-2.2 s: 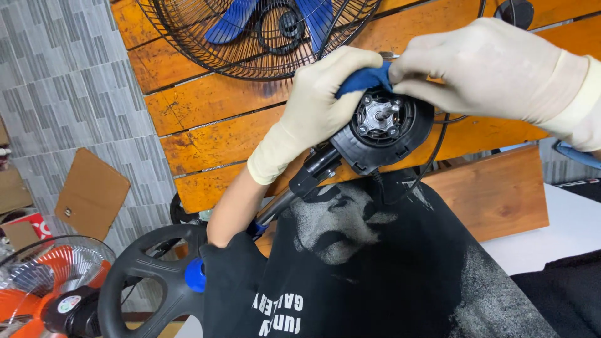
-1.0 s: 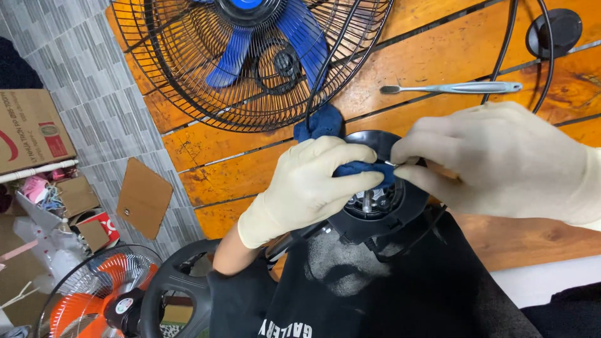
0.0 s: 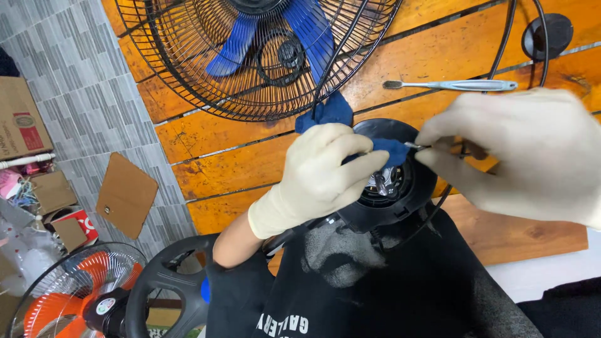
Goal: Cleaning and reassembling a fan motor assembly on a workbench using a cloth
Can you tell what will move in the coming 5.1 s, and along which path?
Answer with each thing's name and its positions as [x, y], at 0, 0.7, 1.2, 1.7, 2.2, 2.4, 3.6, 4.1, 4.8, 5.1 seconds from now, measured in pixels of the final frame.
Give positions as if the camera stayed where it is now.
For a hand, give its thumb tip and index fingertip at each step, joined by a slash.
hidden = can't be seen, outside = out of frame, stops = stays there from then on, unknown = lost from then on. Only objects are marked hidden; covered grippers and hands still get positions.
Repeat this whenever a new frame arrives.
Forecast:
blue cloth: [340, 127] [332, 121] [332, 124] [357, 118] [356, 114] [349, 115] [335, 122] [346, 127] [346, 125] [352, 123]
left hand: [371, 161]/[385, 154] [363, 163]/[384, 154] [359, 154]/[378, 153] [352, 134]/[352, 134] [380, 144]/[389, 145] [383, 149]/[393, 149] [361, 166]/[385, 156] [363, 159]/[379, 158] [369, 165]/[386, 163] [373, 166]/[387, 164]
right hand: [426, 148]/[424, 145] [420, 141]/[421, 154] [430, 137]/[389, 135] [431, 148]/[425, 133] [421, 156]/[412, 147] [425, 154]/[413, 144] [429, 145]/[426, 161] [435, 129]/[399, 138] [438, 145]/[429, 157] [431, 146]/[426, 159]

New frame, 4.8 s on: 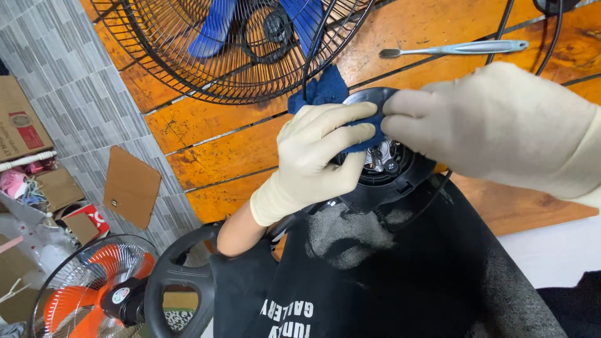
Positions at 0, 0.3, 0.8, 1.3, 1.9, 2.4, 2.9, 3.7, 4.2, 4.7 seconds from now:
blue cloth: [325, 96] [331, 93] [337, 96] [325, 81] [332, 74] [321, 70] [299, 86] [196, 178] [265, 159] [193, 175]
small thin metal pick: hidden hidden hidden [425, 104] [408, 109] hidden hidden [485, 120] [450, 124] [526, 138]
left hand: [353, 139]/[370, 135] [357, 140]/[372, 136] [352, 127]/[357, 123] [327, 112]/[300, 130] [374, 126]/[389, 119] [365, 125]/[377, 107] [365, 137]/[371, 127] [139, 198]/[93, 230] [268, 174]/[264, 176] [137, 173]/[147, 184]
right hand: [429, 112]/[420, 126] [421, 114]/[416, 128] [398, 120]/[405, 117] [439, 111]/[439, 88] [426, 125]/[420, 105] [399, 123]/[406, 117] [419, 122]/[392, 112] [498, 119]/[500, 108] [467, 109]/[462, 112] [536, 128]/[530, 134]

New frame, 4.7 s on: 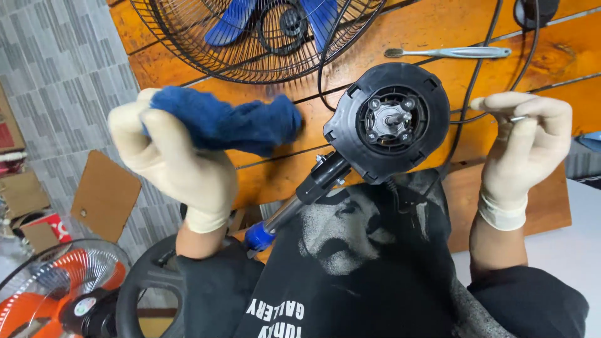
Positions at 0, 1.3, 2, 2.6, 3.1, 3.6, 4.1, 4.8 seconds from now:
blue cloth: [227, 122] [322, 87] [294, 93] [277, 97] [282, 97] [289, 92] [315, 69] [323, 76]
small thin metal pick: [517, 118] [448, 153] hidden hidden hidden hidden hidden hidden
left hand: [176, 113]/[185, 124] [346, 124]/[353, 124] [347, 128]/[362, 130] [342, 127]/[356, 117] [350, 130]/[357, 122] [349, 127]/[357, 122] [350, 111]/[352, 105] [349, 126]/[352, 122]
right hand: [525, 109]/[521, 115] [461, 162]/[459, 142] [372, 119]/[374, 122] [380, 125]/[370, 118] [378, 132]/[371, 125] [382, 117]/[382, 123] [393, 96]/[396, 106] [386, 119]/[392, 130]

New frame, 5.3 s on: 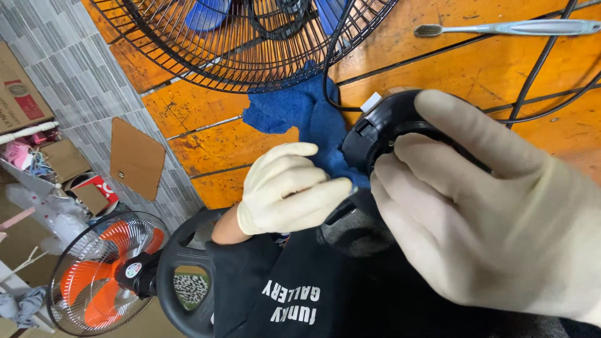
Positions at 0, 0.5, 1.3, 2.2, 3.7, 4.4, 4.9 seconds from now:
blue cloth: [310, 117] [311, 120] [290, 132] [294, 127] [252, 137] [285, 126] [304, 136]
left hand: [348, 188]/[349, 186] [361, 186]/[368, 187] [342, 184]/[357, 180] [341, 192]/[355, 180] [184, 186]/[179, 187] [288, 187]/[286, 191] [348, 189]/[369, 187]
right hand: [404, 189]/[384, 172] [391, 186]/[380, 177] [385, 183]/[385, 176] [385, 210]/[373, 189] unknown

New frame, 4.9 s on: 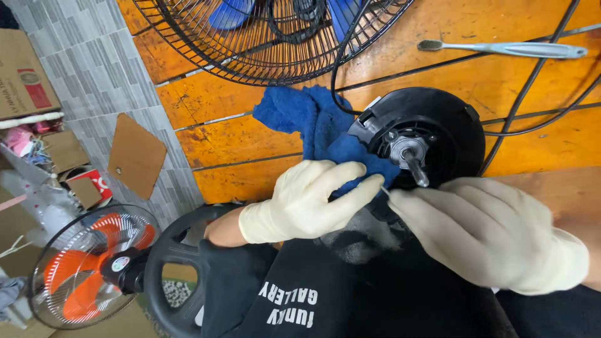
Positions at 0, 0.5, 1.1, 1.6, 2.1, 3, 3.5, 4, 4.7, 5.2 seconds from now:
blue cloth: [321, 127] [305, 130] [307, 126] [314, 129] [315, 137] [315, 124] [309, 127] [315, 130] [308, 127] [326, 131]
small thin metal pick: [386, 191] [377, 169] hidden hidden [383, 182] hidden hidden hidden [404, 230] [396, 199]
left hand: [359, 180]/[378, 179] [336, 177]/[360, 175] [345, 173]/[365, 163] [341, 170]/[366, 151] [352, 183]/[359, 185] [354, 183]/[373, 163] [353, 183]/[371, 166] [354, 183]/[370, 170] [308, 176]/[298, 173] [355, 201]/[355, 193]
right hand: [414, 217]/[400, 196] [383, 179]/[389, 174] [390, 172]/[387, 163] [423, 174]/[389, 169] [407, 196]/[394, 187] [411, 168]/[404, 200] [421, 168]/[396, 176] [407, 173]/[389, 163] [433, 280]/[413, 239] [419, 216]/[409, 203]

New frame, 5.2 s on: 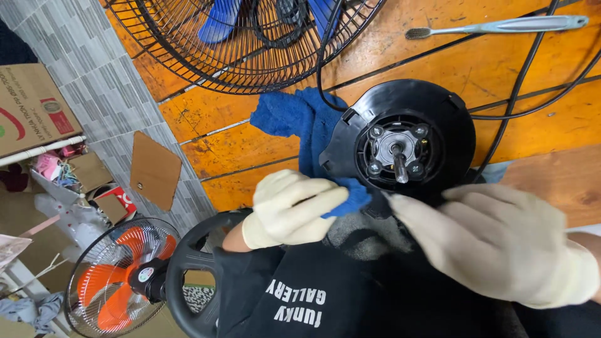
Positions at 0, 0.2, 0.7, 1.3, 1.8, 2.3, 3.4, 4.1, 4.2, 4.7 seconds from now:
blue cloth: [310, 133] [306, 132] [296, 131] [297, 133] [304, 127] [292, 120] [313, 112] [297, 105] [286, 97] [207, 112]
small thin metal pick: [386, 195] [364, 167] [368, 201] [372, 232] hidden hidden [498, 195] [479, 145] [479, 144] [468, 164]
left hand: [344, 201]/[345, 192] [349, 209]/[356, 198] [351, 207]/[367, 199] [344, 219]/[357, 209] [336, 232]/[361, 221] [328, 213]/[358, 203] [353, 225]/[353, 207] [302, 182]/[329, 183] [255, 164]/[289, 176] [147, 82]/[168, 56]
right hand: [410, 211]/[400, 199] [382, 170]/[376, 174] [372, 165]/[380, 163] [397, 254]/[385, 232] [377, 247]/[370, 236] [439, 240]/[436, 221] [503, 189]/[507, 180] [484, 141]/[484, 133] [483, 133]/[487, 130] [488, 142]/[471, 147]

